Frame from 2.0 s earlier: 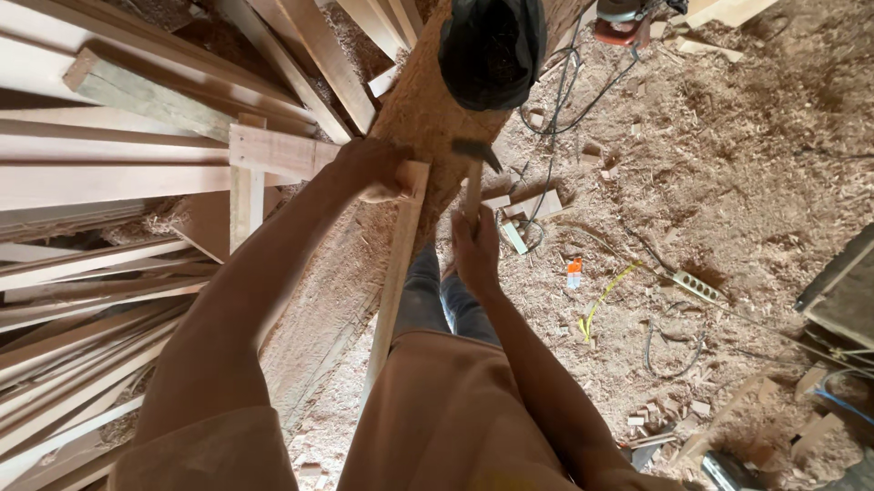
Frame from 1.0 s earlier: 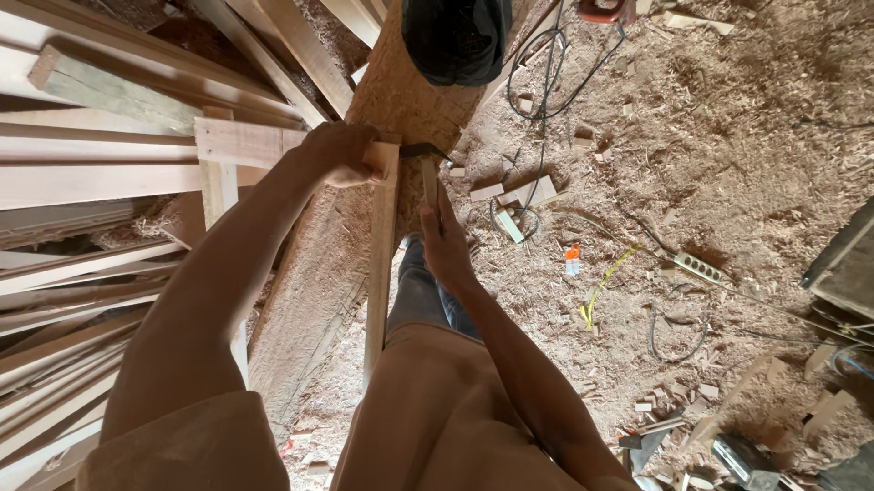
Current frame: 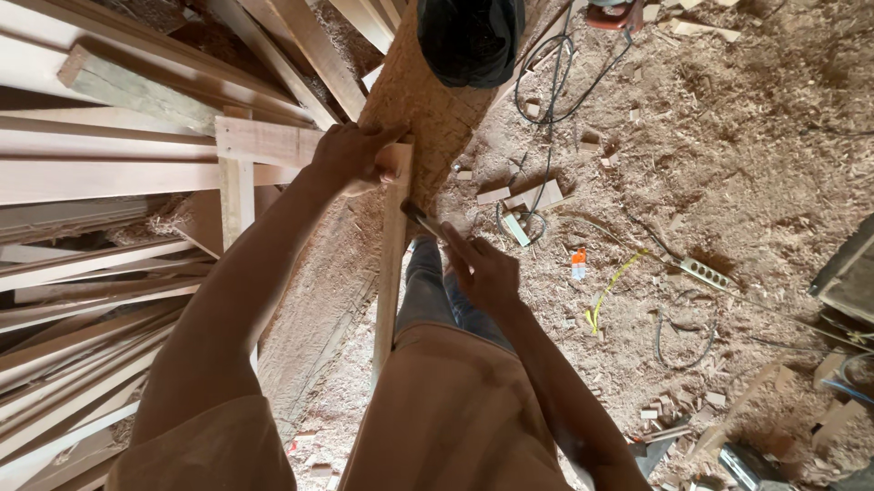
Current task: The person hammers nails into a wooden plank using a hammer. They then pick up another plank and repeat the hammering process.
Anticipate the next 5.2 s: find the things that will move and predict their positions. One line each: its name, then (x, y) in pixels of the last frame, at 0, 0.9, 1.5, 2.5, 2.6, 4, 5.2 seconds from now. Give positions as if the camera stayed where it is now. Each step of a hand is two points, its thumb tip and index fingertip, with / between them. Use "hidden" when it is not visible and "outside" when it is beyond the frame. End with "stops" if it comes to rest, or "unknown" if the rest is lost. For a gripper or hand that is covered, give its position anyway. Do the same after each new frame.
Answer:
hammer with wooden handle: (430, 226) (442, 129) (452, 182) (429, 214) (431, 211) (438, 169) (438, 164)
left hand: (396, 188)/(408, 126) (395, 187)/(405, 125) (389, 189)/(404, 125) (387, 189)/(394, 139) stops
right hand: (449, 253)/(444, 228) (469, 148)/(460, 125) (455, 215)/(453, 206) (418, 241)/(418, 228) (420, 239)/(417, 232) (433, 200)/(436, 183) (436, 190)/(437, 175)

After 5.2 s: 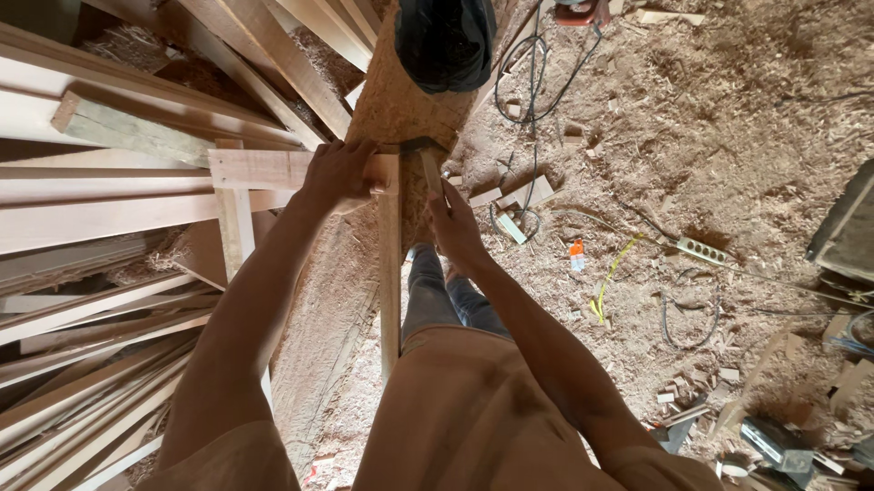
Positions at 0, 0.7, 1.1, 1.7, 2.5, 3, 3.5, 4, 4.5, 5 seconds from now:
hammer with wooden handle: (430, 169) (405, 140) (408, 141) (415, 228) (364, 266) (364, 249) (373, 285) (429, 188) stops
left hand: (378, 200)/(381, 151) (384, 165)/(383, 148) (390, 148)/(375, 165) (383, 135)/(372, 170) (379, 134)/(369, 166) (377, 134)/(368, 170) (380, 140)/(369, 163) (380, 137)/(373, 163) stops
right hand: (431, 194)/(430, 180) (397, 171)/(409, 181) (397, 174)/(405, 182) (442, 262)/(435, 234) (376, 294)/(382, 294) (371, 276)/(380, 275) (402, 306)/(381, 285) (430, 219)/(427, 216) stops

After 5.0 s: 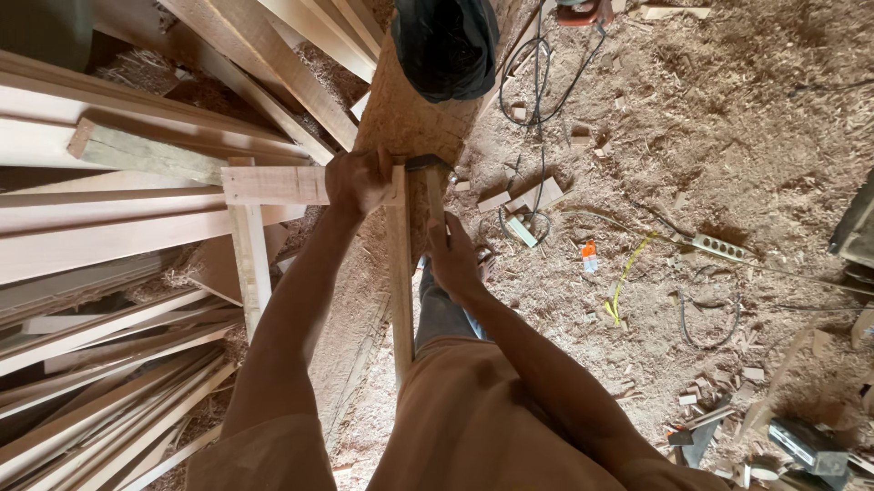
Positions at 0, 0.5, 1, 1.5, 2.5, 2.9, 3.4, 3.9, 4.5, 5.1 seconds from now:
hammer with wooden handle: (434, 188) (433, 188) (419, 222) (439, 206) (453, 212) (493, 186) (451, 219) (434, 229) (429, 192) (435, 182)
right hand: (432, 224)/(428, 220) (433, 222)/(429, 216) (441, 244)/(424, 213) (448, 227)/(438, 192) (467, 245)/(465, 215) (483, 237)/(485, 210) (440, 245)/(457, 227) (425, 252)/(427, 240) (426, 217)/(436, 193) (439, 223)/(449, 188)

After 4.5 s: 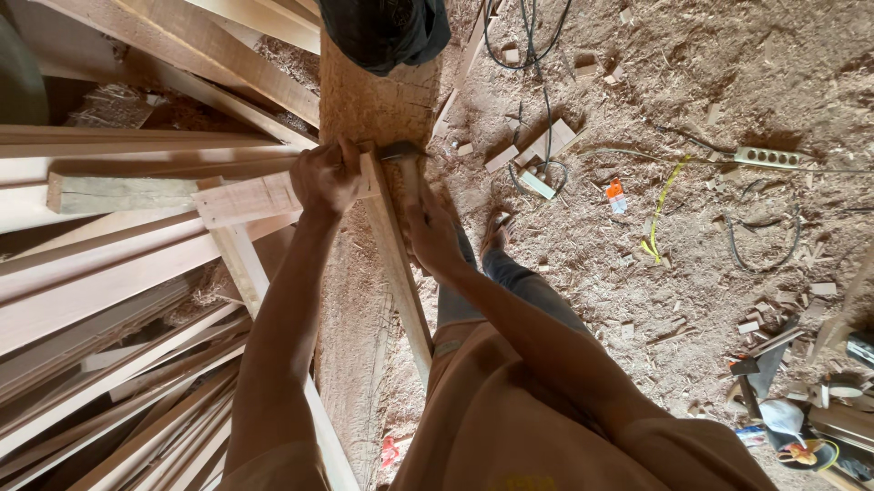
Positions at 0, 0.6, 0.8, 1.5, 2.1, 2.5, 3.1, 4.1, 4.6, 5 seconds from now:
hammer with wooden handle: (408, 175) (405, 166) (397, 196) (451, 213) (535, 193) (469, 217) (435, 223) (425, 218) (434, 206) (500, 193)
short wide pinkish plank: (283, 192) (283, 191) (283, 194) (301, 207) (286, 204) (268, 204) hidden hidden hidden (294, 194)
left hand: (341, 132)/(348, 170) (346, 134)/(353, 161) (350, 136)/(353, 152) (360, 144)/(363, 169) (348, 139)/(353, 173) (377, 226)/(379, 250) (379, 257)/(382, 276) (376, 243)/(379, 260) (378, 224)/(381, 239) (353, 137)/(357, 158)
right hand: (409, 202)/(417, 173) (418, 209)/(421, 168) (423, 226)/(410, 192) (443, 215)/(440, 185) (524, 206)/(526, 204) (474, 217)/(476, 219) (443, 230)/(443, 225) (435, 222)/(426, 210) (442, 206)/(439, 195) (492, 204)/(484, 185)

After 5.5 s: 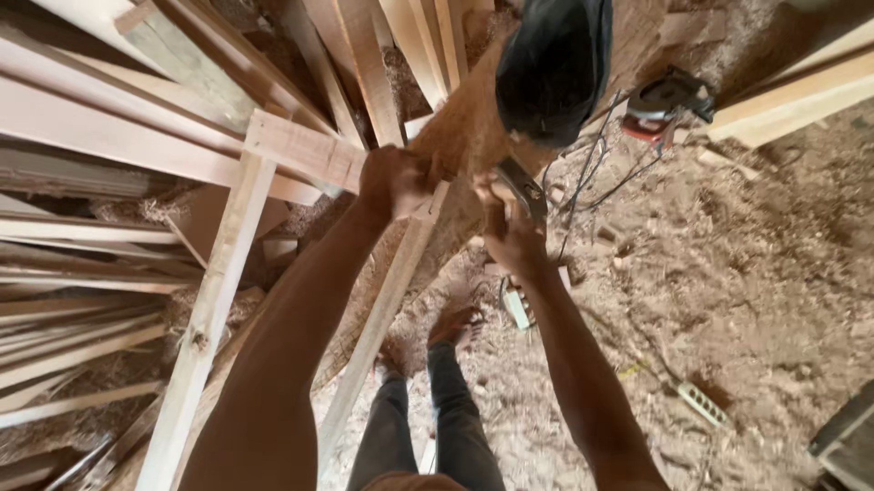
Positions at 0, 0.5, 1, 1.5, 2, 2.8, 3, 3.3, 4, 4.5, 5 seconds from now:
hammer with wooden handle: (513, 191) (467, 261) (403, 309) (380, 317) (378, 319) (385, 318) (423, 292) (461, 191) (443, 197) (441, 197) (382, 334)
long narrow wooden plank: (374, 327) (374, 327) (374, 327) (375, 342) (373, 344) (380, 342) (380, 334) (381, 330) (373, 333) (378, 334) (381, 344)
left hand: (442, 161)/(424, 186) (443, 161)/(424, 187) (446, 155)/(433, 178) (445, 158)/(424, 181) (443, 154)/(426, 182) (432, 155)/(416, 180) (431, 154)/(421, 177) (429, 151)/(422, 161) (429, 171)/(429, 166) (406, 155)/(381, 183) (398, 147)/(376, 177)
right hand: (488, 181)/(474, 169) (460, 271)/(461, 261) (355, 340)/(380, 332) (353, 344)/(389, 317) (352, 346)/(383, 319) (356, 345)/(394, 317) (402, 298)/(416, 292) (407, 217)/(452, 191) (417, 217)/(434, 194) (420, 216)/(440, 192) (356, 356)/(386, 329)

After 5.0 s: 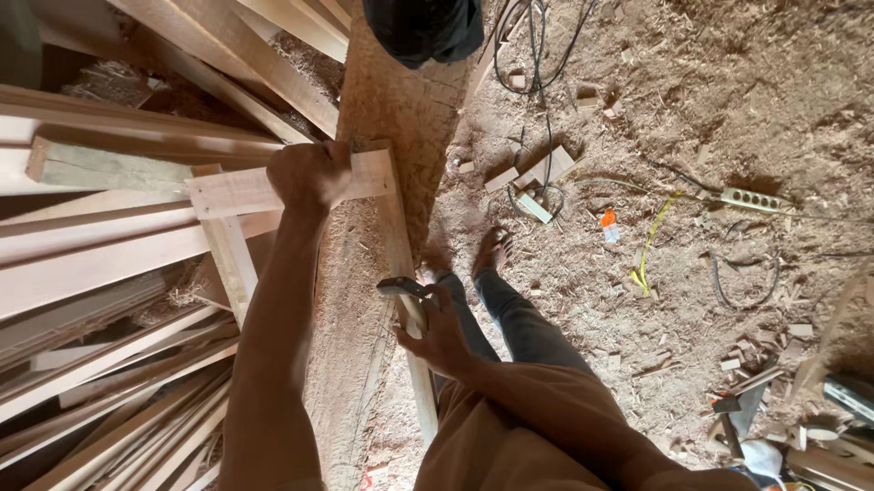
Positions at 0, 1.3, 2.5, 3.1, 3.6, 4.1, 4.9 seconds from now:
hammer with wooden handle: (408, 304) (431, 205) (418, 200) (464, 217) (411, 195) (401, 198) (352, 179)
left hand: (327, 137)/(325, 175) (344, 139)/(341, 175) (356, 145)/(341, 178) (355, 138)/(345, 167) (358, 142)/(341, 172) (357, 123)/(348, 152) (356, 133)/(347, 164)
right hand: (396, 333)/(409, 298) (449, 229)/(439, 201) (453, 217)/(436, 188) (450, 219)/(428, 203) (446, 215)/(417, 194) (444, 208)/(418, 187) (335, 187)/(327, 179)

